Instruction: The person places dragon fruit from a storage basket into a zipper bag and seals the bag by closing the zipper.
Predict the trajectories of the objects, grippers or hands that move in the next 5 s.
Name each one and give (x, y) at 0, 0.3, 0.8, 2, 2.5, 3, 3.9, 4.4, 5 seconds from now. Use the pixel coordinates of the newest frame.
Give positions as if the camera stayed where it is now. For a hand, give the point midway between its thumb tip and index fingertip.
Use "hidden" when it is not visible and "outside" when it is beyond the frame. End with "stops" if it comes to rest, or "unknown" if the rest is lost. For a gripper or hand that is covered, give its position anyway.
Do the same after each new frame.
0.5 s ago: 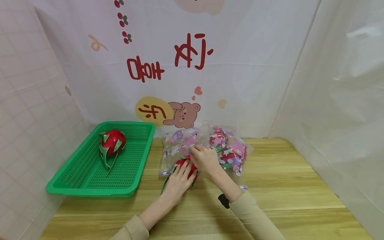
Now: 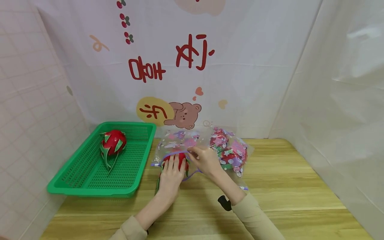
red dragon fruit: (176, 165) (173, 165) (176, 165) (171, 160) (171, 159) (171, 158) (171, 151) (171, 152) (170, 149)
left hand: (181, 168) (178, 169) (181, 170) (179, 171) (176, 169) (176, 166) (176, 160) (175, 167) (173, 160)
right hand: (188, 153) (185, 154) (187, 153) (189, 153) (191, 152) (189, 158) (188, 145) (186, 142) (188, 140)

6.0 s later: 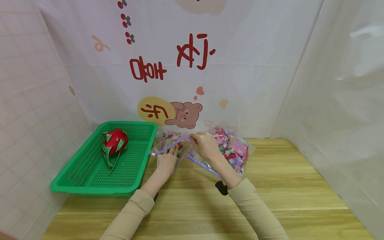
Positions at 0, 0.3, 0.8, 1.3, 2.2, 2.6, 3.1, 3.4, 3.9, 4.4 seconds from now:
left hand: (178, 154) (176, 152) (175, 154) (179, 160) (174, 159) (174, 162) (170, 160) (142, 135) (120, 135) (119, 140)

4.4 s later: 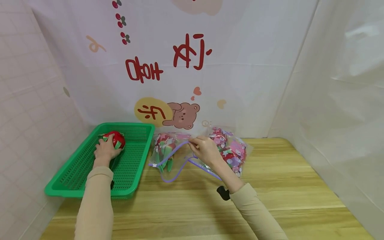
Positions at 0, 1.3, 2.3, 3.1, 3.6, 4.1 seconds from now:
red dragon fruit: (113, 142) (123, 133) (152, 138) (183, 174) (174, 163) (177, 167)
left hand: (116, 141) (126, 133) (153, 144) (187, 183) (177, 171) (181, 175)

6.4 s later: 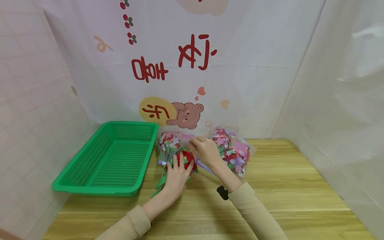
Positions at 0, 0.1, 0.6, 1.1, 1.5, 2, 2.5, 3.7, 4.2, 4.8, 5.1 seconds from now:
red dragon fruit: (184, 165) (184, 165) (186, 167) (185, 167) (185, 166) (186, 159) (187, 158) (186, 154) stops
left hand: (190, 173) (190, 172) (190, 173) (189, 172) (189, 169) (189, 159) (189, 161) (187, 164) (188, 165) (188, 162) (190, 161)
right hand: (190, 144) (191, 145) (200, 154) (201, 153) (200, 152) (198, 149) (198, 145) (195, 142) (194, 142) stops

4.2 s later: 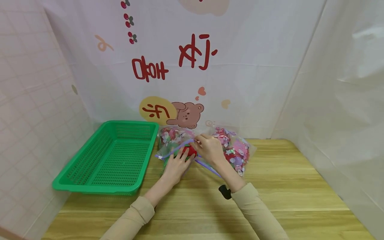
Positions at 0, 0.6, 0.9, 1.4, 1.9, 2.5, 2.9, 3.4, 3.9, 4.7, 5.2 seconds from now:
red dragon fruit: (187, 153) (188, 153) (188, 152) (189, 152) (189, 152) (190, 148) (190, 146) stops
left hand: (187, 164) (188, 161) (190, 160) (186, 161) (188, 157) (190, 157) (194, 154) (194, 154) (190, 157) (189, 164) (172, 165)
right hand: (194, 141) (190, 141) (192, 141) (199, 149) (205, 152) (202, 144) (201, 145) (202, 141) stops

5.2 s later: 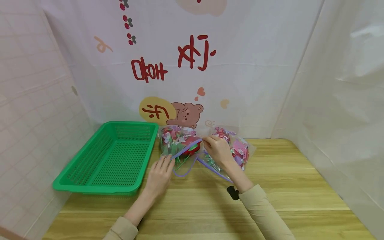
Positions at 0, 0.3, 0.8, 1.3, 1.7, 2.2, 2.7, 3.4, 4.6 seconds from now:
left hand: (171, 165) (168, 163) (165, 163) (162, 165) (162, 170) (161, 174) (162, 170) (162, 170) (166, 168)
right hand: (204, 141) (204, 143) (203, 163) (212, 159) (215, 159) (207, 163) (169, 172) (169, 170) (173, 167)

